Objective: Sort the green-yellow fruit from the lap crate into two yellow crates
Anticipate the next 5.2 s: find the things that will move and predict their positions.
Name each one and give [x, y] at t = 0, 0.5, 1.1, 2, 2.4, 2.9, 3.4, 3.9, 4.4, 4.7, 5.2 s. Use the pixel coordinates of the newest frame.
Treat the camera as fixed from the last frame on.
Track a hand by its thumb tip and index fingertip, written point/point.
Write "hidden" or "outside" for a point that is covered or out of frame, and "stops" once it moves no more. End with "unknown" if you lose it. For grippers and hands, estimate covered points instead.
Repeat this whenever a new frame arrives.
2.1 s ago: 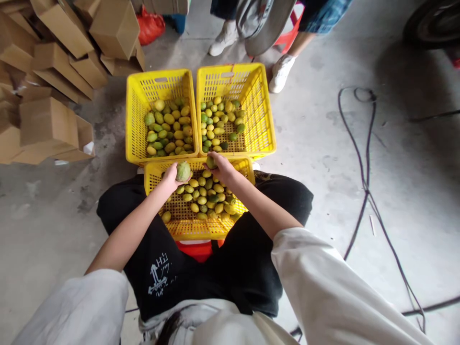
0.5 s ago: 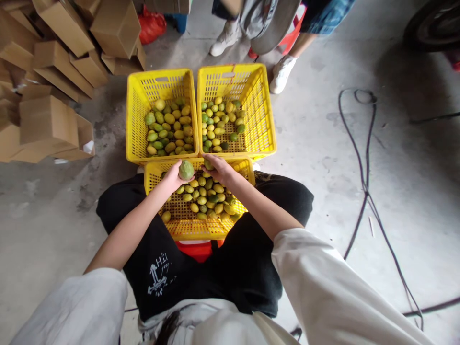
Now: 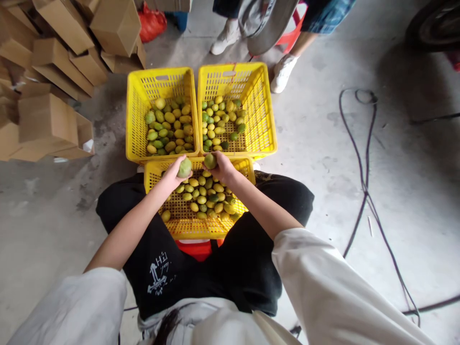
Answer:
left hand: [186, 155]/[184, 160] [182, 151]/[187, 158] [178, 155]/[183, 158] [177, 158]/[185, 158] [187, 156]/[183, 160] [186, 155]/[183, 160] [179, 154]/[181, 160] unknown

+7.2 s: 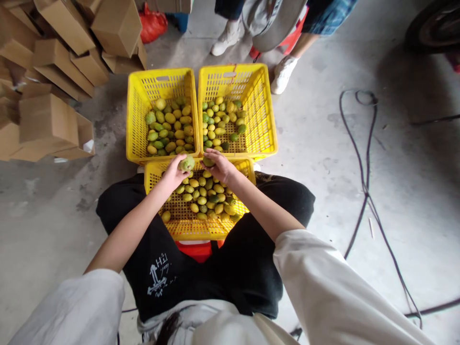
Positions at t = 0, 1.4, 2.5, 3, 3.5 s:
left hand: [185, 155]/[183, 155] [178, 154]/[184, 154] [177, 153]/[184, 154] [176, 151]/[179, 154] [180, 150]/[179, 152]
right hand: [202, 153]/[208, 150] [213, 145]/[210, 149] [204, 146]/[208, 150] [207, 147]/[208, 151] [212, 149]/[210, 153]

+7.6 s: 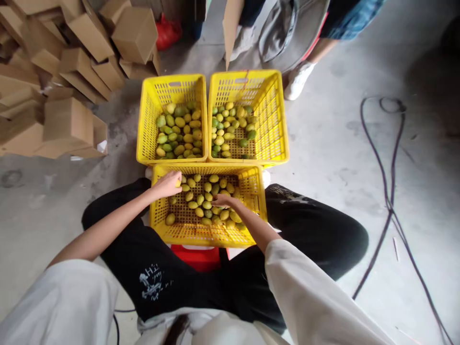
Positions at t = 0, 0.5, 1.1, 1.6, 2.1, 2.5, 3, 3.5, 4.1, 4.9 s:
yellow fruit: [178, 181] [183, 184] [188, 170] [190, 169] [189, 170] [191, 171] [186, 174] [185, 175] [183, 174] [215, 212]
dark green fruit: hidden [226, 182] [215, 170] [223, 168] [223, 167] [224, 169] [221, 168] [218, 168] [218, 164] [209, 172]
left hand: [181, 188]/[180, 183] [190, 171]/[188, 176] [187, 156]/[193, 162] [190, 153]/[191, 159] [193, 153]/[191, 160] [189, 157]/[191, 162] [186, 162]/[183, 165] [189, 162]/[187, 164] [184, 161]/[188, 165] [221, 225]/[244, 205]
right hand: [213, 206]/[214, 204] [217, 174]/[218, 173] [215, 158]/[211, 161] [219, 154]/[217, 157] [220, 153]/[221, 155] [224, 161]/[224, 159] [223, 159]/[223, 160] [217, 156]/[219, 158] [211, 156]/[216, 158] [203, 161]/[206, 164]

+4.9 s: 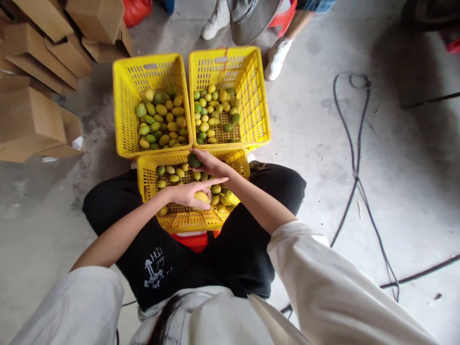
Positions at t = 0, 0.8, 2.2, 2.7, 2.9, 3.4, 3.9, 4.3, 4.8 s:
yellow fruit: [202, 198] [167, 163] [176, 155] [173, 154] [172, 155] [171, 156] [173, 157] stops
dark green fruit: [194, 160] [203, 155] [206, 155] [206, 155] [203, 156] [205, 155] stops
left hand: [209, 210]/[229, 188] [167, 151]/[167, 152] [171, 142]/[176, 145] [171, 141]/[170, 145] [166, 146]/[170, 145] [174, 143]/[170, 147] [173, 142]/[174, 148] [169, 147]/[175, 149] [180, 146]/[174, 150]
right hand: [187, 149]/[190, 152] [202, 144]/[200, 146] [200, 142]/[205, 145] [203, 142]/[205, 145] [197, 144]/[201, 147] [199, 145]/[204, 145] [201, 144]/[203, 146] [207, 143]/[205, 146] [206, 144]/[205, 147]

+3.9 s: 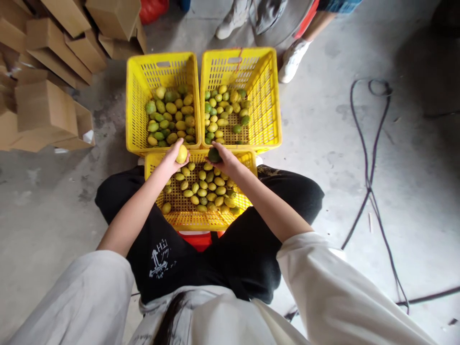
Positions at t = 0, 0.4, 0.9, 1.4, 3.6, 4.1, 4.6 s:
left hand: [183, 140]/[183, 145] [179, 145]/[184, 146] [189, 144]/[183, 148] [181, 145]/[184, 150] [191, 146]/[188, 151] [181, 144]/[184, 148] [183, 147]/[180, 150]
right hand: [211, 143]/[213, 146] [217, 143]/[215, 146] [216, 143]/[214, 147] [210, 143]/[213, 147] [213, 145]/[213, 148] [221, 144]/[219, 144] unknown

